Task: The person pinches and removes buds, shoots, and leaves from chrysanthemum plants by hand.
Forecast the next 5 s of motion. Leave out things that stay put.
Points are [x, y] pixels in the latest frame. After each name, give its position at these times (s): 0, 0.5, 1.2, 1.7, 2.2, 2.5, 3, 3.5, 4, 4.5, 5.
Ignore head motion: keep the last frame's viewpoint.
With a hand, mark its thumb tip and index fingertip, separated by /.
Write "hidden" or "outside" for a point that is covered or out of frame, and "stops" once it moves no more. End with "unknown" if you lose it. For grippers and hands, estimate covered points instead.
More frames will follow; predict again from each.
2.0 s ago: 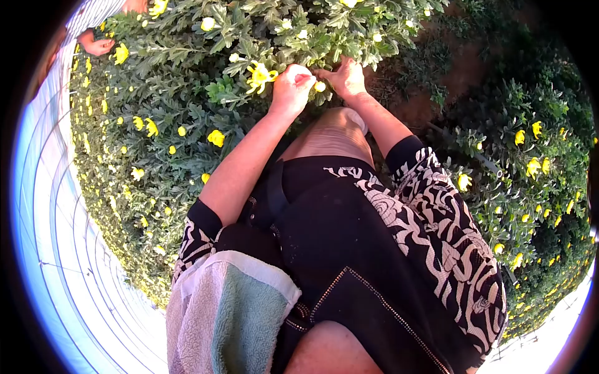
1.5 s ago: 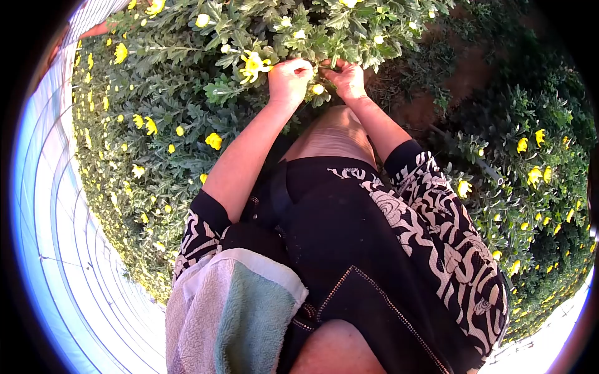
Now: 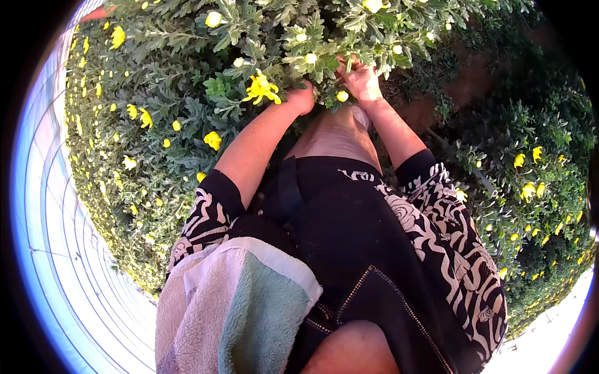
left hand: [300, 99]/[299, 98] [343, 95]/[338, 76] [335, 89]/[337, 73] [317, 93]/[321, 86] [317, 141]/[317, 138] [307, 171]/[304, 161] [284, 179]/[279, 167] [244, 184]/[235, 171] [239, 183]/[229, 169] [230, 185]/[223, 169] [230, 186]/[224, 171]
right hand: [334, 62]/[335, 62] [353, 78]/[348, 66] [347, 90]/[354, 73] [344, 91]/[349, 74] [368, 115]/[370, 91] [332, 133]/[333, 127] [299, 148]/[298, 140] [267, 159]/[257, 152] [291, 142]/[290, 139] [259, 157]/[252, 151] [298, 136]/[298, 130]

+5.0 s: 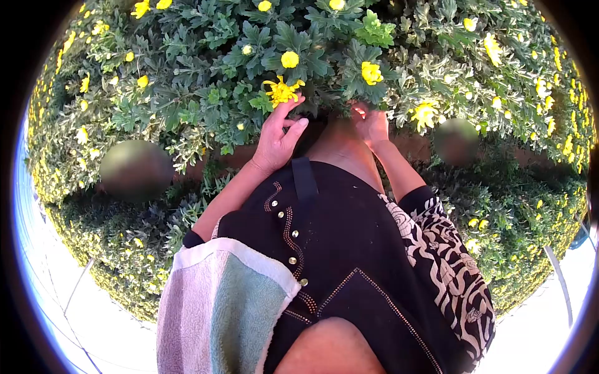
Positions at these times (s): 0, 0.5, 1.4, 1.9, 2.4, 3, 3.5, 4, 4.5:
left hand: [304, 120]/[300, 99] [327, 135]/[329, 124] [291, 171]/[298, 164] [254, 183]/[260, 173] [187, 135]/[196, 123] [263, 10]/[254, 1] [288, 17]/[282, 10] [222, 27]/[204, 31] [217, 20]/[216, 22]
right hand: [356, 114]/[356, 109] [415, 70]/[410, 75] [387, 3]/outside outside outside outside [297, 3]/outside [235, 15]/[226, 7] [254, 1]/[252, 3]

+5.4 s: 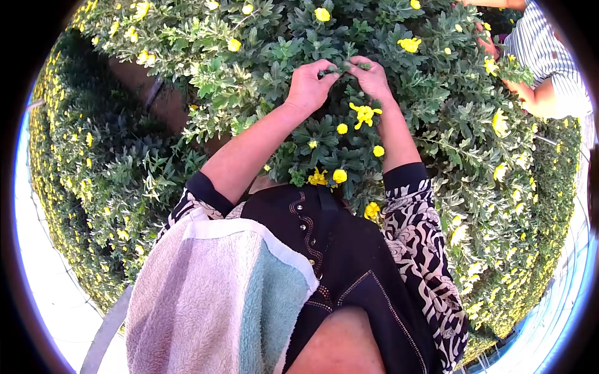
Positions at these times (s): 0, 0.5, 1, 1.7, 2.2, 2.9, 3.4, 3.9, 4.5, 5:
bunch of green chrysanthemum shoots: [364, 66] [373, 80] [388, 93] [328, 80] [337, 85] [342, 89] [341, 87] [340, 91] [335, 82] [308, 51]
small green shoot with thin stem: [325, 72] [330, 72] [314, 79] [289, 91] [292, 90] [294, 91] [299, 91] [299, 86] hidden hidden
left hand: [336, 76]/[335, 70] [342, 73]/[343, 68] [332, 113]/[334, 111] [302, 94]/[299, 89] [300, 92]/[298, 87] [305, 92]/[301, 90] [309, 94]/[306, 92] [308, 87]/[313, 86] [300, 97]/[298, 94] [277, 71]/[274, 60]
right hand: [345, 67]/[347, 64] [350, 80]/[352, 71] [365, 87]/[369, 88] [309, 86]/[310, 86] [324, 90]/[330, 92] [321, 87]/[323, 87] [319, 86]/[320, 84] [317, 92]/[318, 87] [311, 80]/[313, 76] [292, 53]/[302, 53]

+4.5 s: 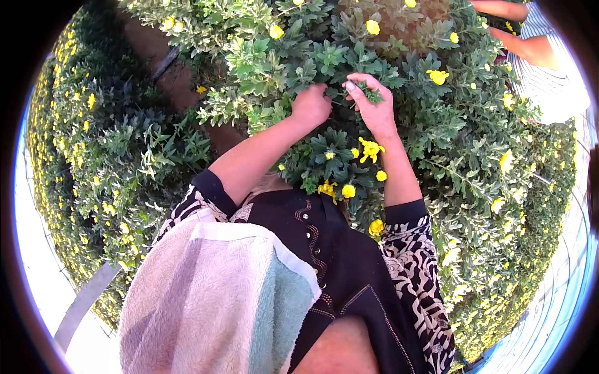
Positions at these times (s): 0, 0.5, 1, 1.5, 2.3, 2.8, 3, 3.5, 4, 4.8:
bunch of green chrysanthemum shoots: [371, 93] [349, 57] [335, 92] [309, 162] hidden hidden hidden hidden hidden hidden
small green shoot with thin stem: hidden hidden [318, 74] [193, 134] hidden hidden hidden hidden hidden hidden
left hand: [326, 99]/[324, 96] [315, 69]/[313, 57] [323, 74]/[328, 69] [205, 124]/[208, 115] [176, 110]/[179, 107] [162, 110]/[165, 107] [167, 131]/[169, 126] [181, 159]/[181, 154] [191, 164]/[190, 159] [178, 143]/[178, 136]
right hand: [348, 86]/[350, 82] [333, 55]/[342, 57] [352, 77]/[359, 79] [292, 170]/[288, 143] [359, 127]/[372, 116] [415, 78]/[413, 78] [404, 57]/[404, 56] [414, 37]/[437, 48] [428, 49]/[430, 56] [426, 55]/[426, 55]

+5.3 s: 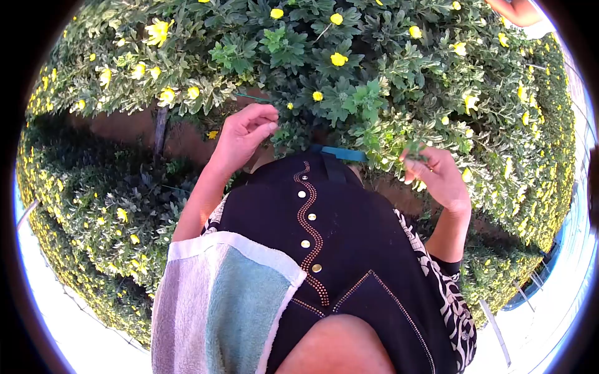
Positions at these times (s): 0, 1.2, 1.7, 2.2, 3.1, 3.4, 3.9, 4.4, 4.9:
leafy green sprig: [415, 151] [386, 75] [378, 71] [406, 187] hidden hidden hidden hidden hidden
small green bud cluster: hidden hidden hidden hidden hidden hidden [393, 151] [353, 197] hidden
left hand: [273, 128]/[276, 113] [356, 92]/[354, 80] [344, 81]/[346, 77] [329, 82]/[332, 71] [372, 129]/[373, 124] [373, 127]/[373, 122] [358, 123]/[364, 123] [358, 119]/[362, 115] [407, 166]/[418, 157]
right hand: [407, 162]/[403, 160] [377, 83]/[374, 72] [369, 73]/[379, 77] [396, 186]/[397, 184] [375, 126]/[376, 119] [378, 127]/[381, 125] [387, 135]/[390, 133] [353, 202]/[362, 189] [405, 160]/[410, 156]

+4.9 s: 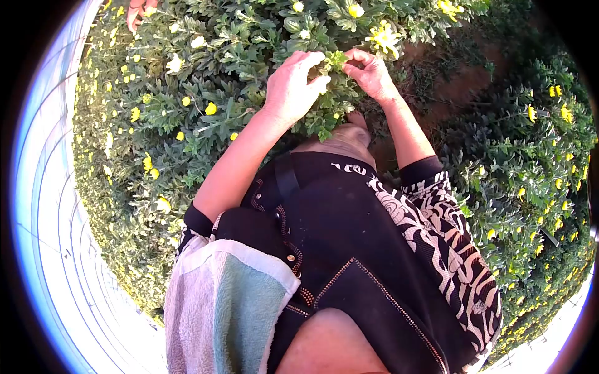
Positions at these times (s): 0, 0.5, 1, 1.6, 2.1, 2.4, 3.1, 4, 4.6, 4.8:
left hand: [325, 77]/[320, 58] [326, 80]/[323, 74] [312, 100]/[311, 97] [307, 89]/[306, 87] [286, 70]/[270, 62] [288, 67]/[282, 62] [294, 55]/[291, 51] [283, 85]/[285, 83] [128, 260]/[118, 233] [122, 352]/[102, 339]
right hand: [342, 68]/[340, 60] [358, 64]/[356, 66] [379, 98]/[380, 91] [346, 75]/[340, 71] [300, 64]/[291, 47] [297, 61]/[295, 54] [312, 48]/[313, 44] [320, 52]/[323, 53] [294, 108]/[298, 90] [235, 44]/[245, 31]

